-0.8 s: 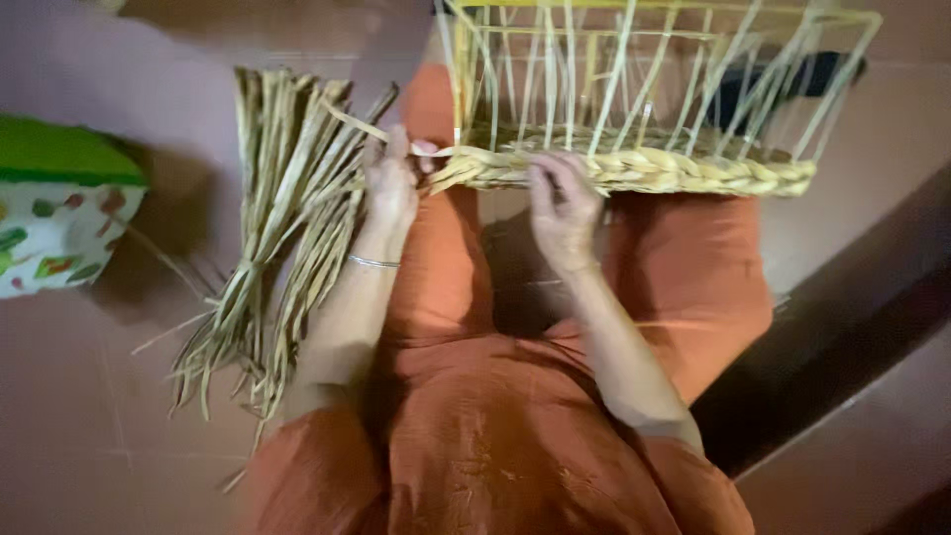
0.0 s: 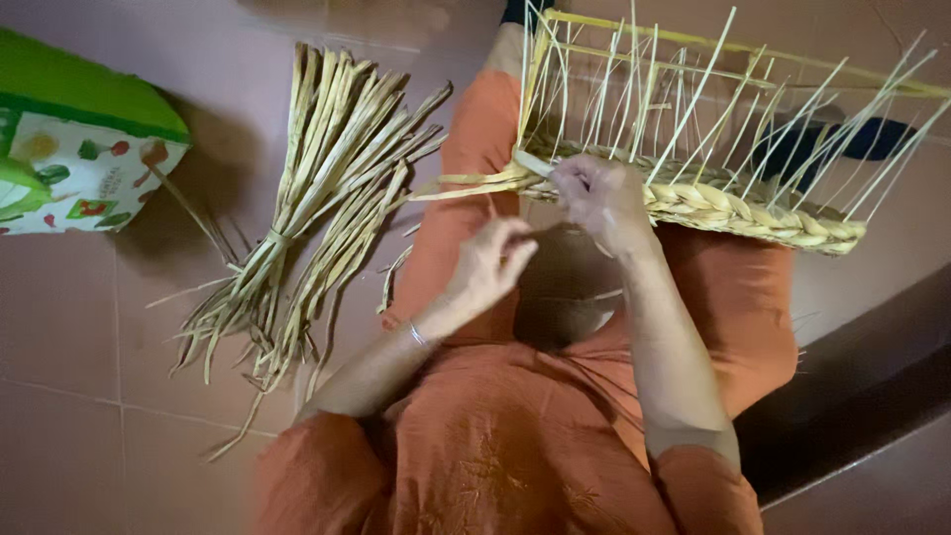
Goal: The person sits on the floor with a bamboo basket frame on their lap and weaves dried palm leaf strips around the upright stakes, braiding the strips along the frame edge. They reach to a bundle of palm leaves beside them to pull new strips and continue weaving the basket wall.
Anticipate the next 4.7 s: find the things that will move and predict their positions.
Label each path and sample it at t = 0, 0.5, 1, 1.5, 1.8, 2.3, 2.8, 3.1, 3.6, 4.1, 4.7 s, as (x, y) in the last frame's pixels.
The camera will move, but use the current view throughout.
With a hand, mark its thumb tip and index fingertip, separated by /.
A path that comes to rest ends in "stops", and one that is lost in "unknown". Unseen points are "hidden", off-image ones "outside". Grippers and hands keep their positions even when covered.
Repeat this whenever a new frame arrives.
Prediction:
woven basket with yellow frame and upright stakes: (706, 149) (699, 140) (701, 140) (699, 135) (697, 129) (700, 128) (704, 131) (706, 137) (706, 144) (705, 154) (702, 180)
long dried palm leaf strip: (438, 193) (417, 142) (414, 132) (478, 52) (483, 55) (500, 53) (560, 76) (596, 115) (622, 176) (688, 213) (691, 221)
short pale palm leaf strip: (541, 166) (546, 162) (545, 163) (540, 192) (562, 211) (573, 211) (573, 211) (573, 211) (573, 211) (573, 211) (567, 227)
left hand: (534, 245)/(523, 221) (514, 171)/(511, 150) (497, 149)/(500, 148) (516, 131)/(502, 99) (521, 126)/(515, 112) (521, 121)/(532, 120) (534, 130)/(523, 96) (542, 134)/(525, 96) (537, 145)/(534, 115) (540, 142)/(536, 119) (532, 148)/(531, 135)
right hand: (553, 174)/(554, 168) (560, 169)/(581, 178) (564, 166)/(578, 178) (536, 204)/(551, 211) (537, 151)/(536, 134) (533, 124)/(532, 101) (551, 124)/(564, 90) (614, 146)/(598, 149) (650, 198)/(623, 196) (752, 208)/(741, 213) (800, 220)/(809, 236)

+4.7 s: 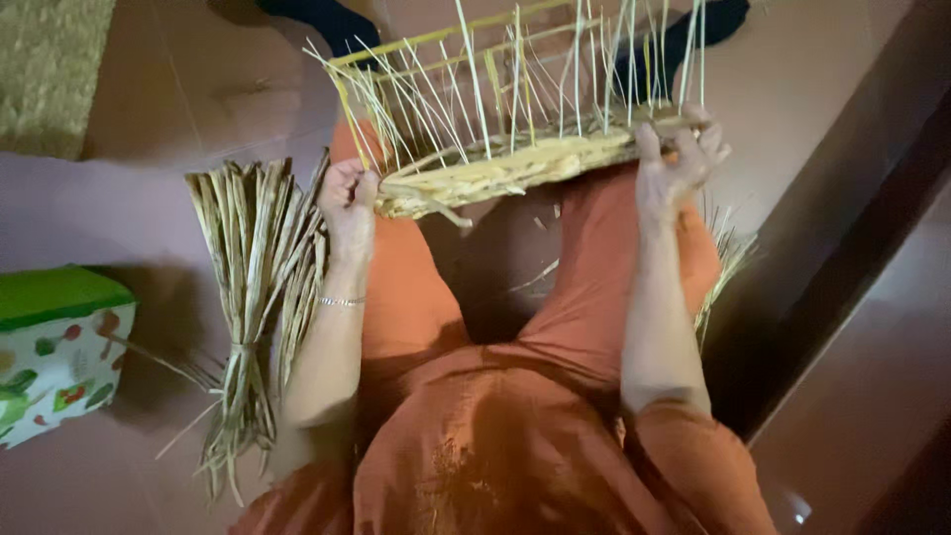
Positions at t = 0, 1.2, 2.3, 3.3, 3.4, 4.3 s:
woven basket with yellow frame and upright stakes: (528, 111) (513, 42) (548, 162) (527, 167) (520, 181) (513, 204)
long dried palm leaf strip: (550, 152) (513, 58) (505, 312) (503, 310) (503, 315) (517, 316)
left hand: (372, 156)/(366, 145) (308, 73)/(335, 64) (371, 236)/(368, 190) (385, 221)/(374, 189) (384, 221)/(370, 182) (373, 242)/(358, 190)
right hand: (633, 104)/(647, 114) (687, 87)/(672, 69) (759, 265)/(762, 198) (724, 260)/(735, 195) (718, 266)/(732, 219) (633, 314)/(661, 299)

